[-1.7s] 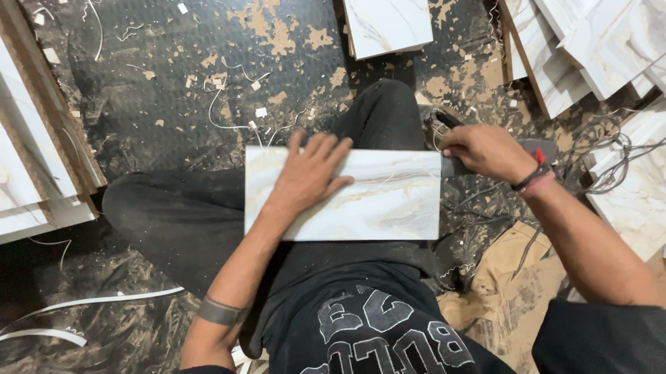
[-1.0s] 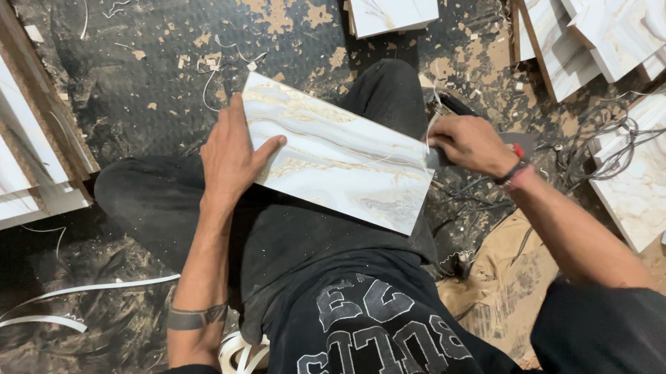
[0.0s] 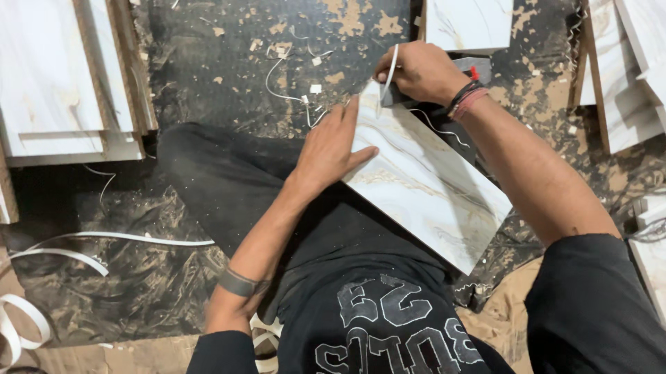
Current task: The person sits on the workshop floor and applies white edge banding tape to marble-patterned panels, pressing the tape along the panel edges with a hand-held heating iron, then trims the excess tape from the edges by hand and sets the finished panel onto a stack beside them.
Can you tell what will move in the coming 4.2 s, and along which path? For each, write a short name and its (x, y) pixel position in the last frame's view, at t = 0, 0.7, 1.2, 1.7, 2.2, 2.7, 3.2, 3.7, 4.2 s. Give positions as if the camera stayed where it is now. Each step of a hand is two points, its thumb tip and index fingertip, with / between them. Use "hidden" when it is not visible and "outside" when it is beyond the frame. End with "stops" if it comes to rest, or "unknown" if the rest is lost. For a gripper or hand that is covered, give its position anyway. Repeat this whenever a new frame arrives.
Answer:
white marble panel with grey and gold swirls: (425, 179) (427, 182) (426, 182) (427, 181) (430, 187) (427, 185) (105, 59) (32, 72) (28, 32)
white marble panel with thin dark veins: (468, 24) (468, 24) (468, 24) (468, 24) (468, 24) (468, 24) (468, 24) (468, 24) outside
flat slotted metal trimming blade: (437, 83) (463, 72) (466, 51) (468, 37) (376, 84) (477, 103) (480, 107) (479, 106) (507, 32)
left hand: (377, 150)/(353, 93) (358, 152)/(346, 120) (374, 167)/(352, 133) (377, 163)/(355, 127) (381, 158)/(358, 125) (392, 177)/(385, 157) (146, 95)/(142, 82) (85, 83)/(107, 83) (242, 82)/(253, 88)
right hand: (385, 76)/(380, 74) (415, 76)/(403, 72) (412, 73)/(406, 69) (419, 72)/(411, 75) (344, 141)/(338, 137) (478, 76)/(468, 72) (481, 78)/(468, 83) (479, 76)/(464, 85) (475, 26)/(528, 20)

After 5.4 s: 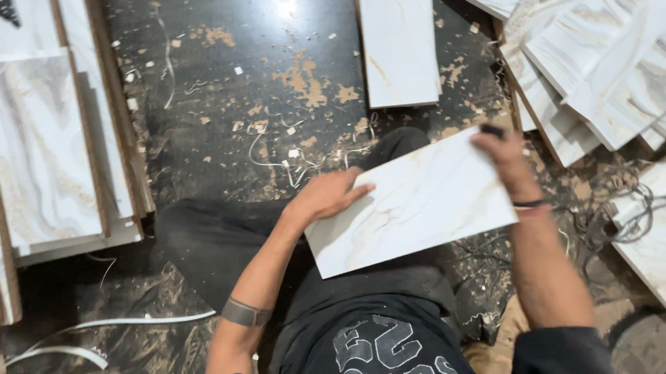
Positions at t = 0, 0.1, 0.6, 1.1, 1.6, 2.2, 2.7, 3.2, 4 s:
white marble panel with thin dark veins: (408, 203) (401, 213) (391, 220) (394, 216) (389, 213) (381, 213) (373, 216) (364, 201) (335, 213)
flat slotted metal trimming blade: (494, 135) (474, 157) (473, 270) (477, 274) (511, 240) (489, 158) (504, 157) (515, 192) (353, 112)
left hand: (367, 187)/(355, 174) (365, 200)/(348, 191) (350, 214)/(332, 206) (353, 217)/(344, 193) (355, 216)/(346, 191) (358, 216)/(347, 192) (364, 210)/(360, 184) (312, 205)/(285, 178) (328, 204)/(291, 181)
right hand: (477, 138)/(476, 130) (461, 150)/(459, 151) (484, 233)/(476, 232) (478, 235)/(473, 231) (469, 216)/(467, 210) (438, 149)/(437, 142) (453, 172)/(448, 169) (468, 200)/(461, 196) (316, 136)/(313, 136)

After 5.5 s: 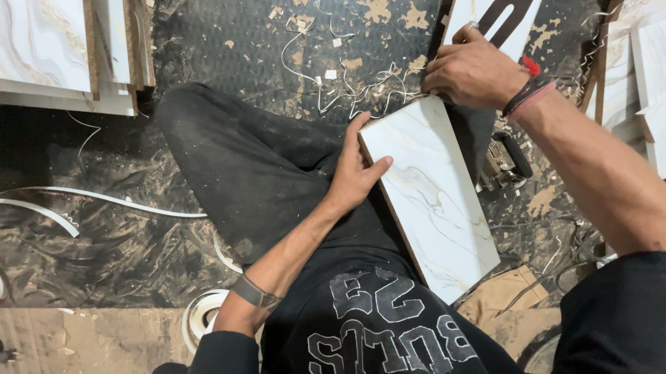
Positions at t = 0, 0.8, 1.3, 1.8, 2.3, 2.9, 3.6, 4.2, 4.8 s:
white marble panel with thin dark veins: (429, 197) (430, 201) (432, 196) (432, 193) (314, 34) outside outside stops
white marble panel with sparse gold veins: (499, 26) (499, 26) (499, 26) (499, 26) (499, 26) (499, 26) outside outside (438, 175)
flat slotted metal trimming blade: (484, 44) (409, 53) (438, 85) (487, 104) (500, 96) (498, 93) (484, 70) (562, 51) (521, 150)
left hand: (389, 161)/(367, 114) (387, 146)/(372, 106) (388, 149)/(350, 103) (380, 117)/(376, 124) (221, 64)/(233, 66) (33, 35)/(65, 40) (243, 85)/(237, 87) (326, 123)/(325, 119) (389, 154)/(380, 136)
right hand: (438, 93)/(428, 89) (368, 115)/(364, 112) (407, 61)/(407, 33) (484, 74)/(475, 69) (511, 56)/(494, 59) (510, 53)/(490, 66) (479, 34)/(470, 44) (583, 9)/(585, 8) (524, 130)/(515, 133)

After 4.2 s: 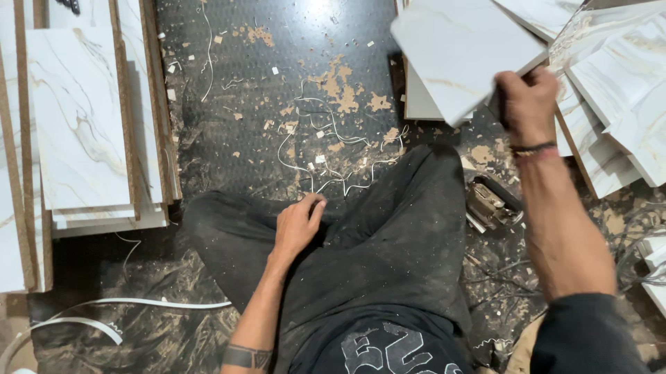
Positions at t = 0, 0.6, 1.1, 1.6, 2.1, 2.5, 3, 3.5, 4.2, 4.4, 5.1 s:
white marble panel with sparse gold veins: (468, 50) (425, 229) (404, 220) (408, 218) (405, 214) (404, 216) (404, 218) (395, 233) (387, 222) (385, 217) (391, 217)
flat slotted metal trimming blade: (499, 106) (504, 188) (470, 252) (505, 248) (539, 227) (505, 154) (493, 133) (536, 213) (541, 182) (539, 192) (534, 221)
left hand: (321, 202)/(320, 199) (381, 217)/(372, 202) (364, 220)/(349, 203) (398, 214)/(379, 177) (399, 212)/(381, 175) (399, 210)/(381, 173) (401, 211)/(383, 174) (367, 225)/(354, 180) (331, 213)/(309, 175) (330, 207)/(308, 169) (339, 203)/(320, 160)
right hand: (502, 74)/(504, 72) (499, 171)/(494, 174) (506, 228)/(495, 229) (502, 211)/(498, 208) (491, 198)/(488, 194) (456, 146)/(453, 143) (444, 133)/(440, 130) (486, 198)/(483, 193) (491, 196)/(483, 197) (486, 197)/(479, 196) (493, 212)/(485, 205)

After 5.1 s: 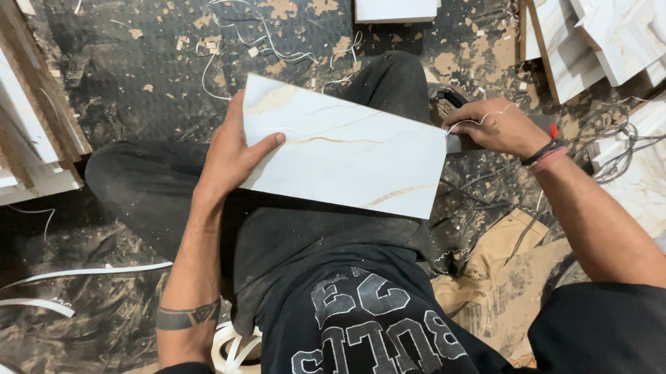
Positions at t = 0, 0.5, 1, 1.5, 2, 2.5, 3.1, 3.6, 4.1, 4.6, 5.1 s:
white marble panel with sparse gold veins: (341, 149) (360, 153) (374, 161) (380, 166) (377, 164) (383, 162) (379, 160) outside outside outside outside
white marble panel with one faint gold vein: (395, 10) (395, 10) (395, 10) (395, 10) (395, 10) (395, 10) (395, 10) (395, 10) (395, 10) (395, 10) outside
flat slotted metal trimming blade: (497, 135) (377, 56) (356, 37) (384, 42) outside (293, 73) (432, 61) (416, 56) hidden hidden hidden
left hand: (282, 137)/(250, 84) (308, 136)/(276, 81) (330, 143)/(300, 94) (332, 140)/(319, 100) (328, 153)/(311, 121) (330, 140)/(314, 113) (310, 124)/(316, 124) outside outside (124, 133)/(104, 129) (252, 148)/(247, 136)
right hand: (455, 129)/(448, 122) (333, 75)/(324, 75) (314, 70)/(305, 71) (339, 72)/(331, 72) (345, 53)/(338, 55) (285, 134)/(275, 135) (422, 25)/(415, 12) (411, 28)/(401, 29) outside outside/(425, 8) outside/(413, 10)

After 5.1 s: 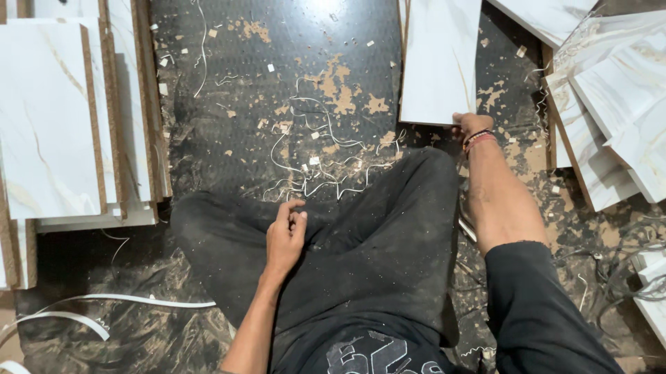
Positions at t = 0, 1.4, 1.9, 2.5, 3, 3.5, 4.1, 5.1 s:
white marble panel with one faint gold vein: (441, 59) (424, 178) (406, 210) (379, 230) stops
flat slotted metal trimming blade: hidden (543, 236) (508, 258) (455, 271) (398, 253) (379, 247) (377, 250) (373, 251)
smartphone in a black case: hidden hidden hidden hidden hidden (527, 47) (383, 161) (400, 178)
left hand: (302, 213)/(300, 202) (341, 206)/(342, 197) (407, 180)/(391, 162) (365, 206)/(355, 185) (406, 235)/(406, 228) (389, 221)/(391, 221) (383, 222)/(389, 225) (381, 222)/(389, 214)
right hand: (451, 109)/(452, 118) (499, 217)/(486, 209) (492, 257)/(512, 245) (477, 258)/(476, 238) (445, 227)/(454, 209) (626, 83)/(622, 4) (386, 208)/(391, 154) (396, 214)/(404, 176)

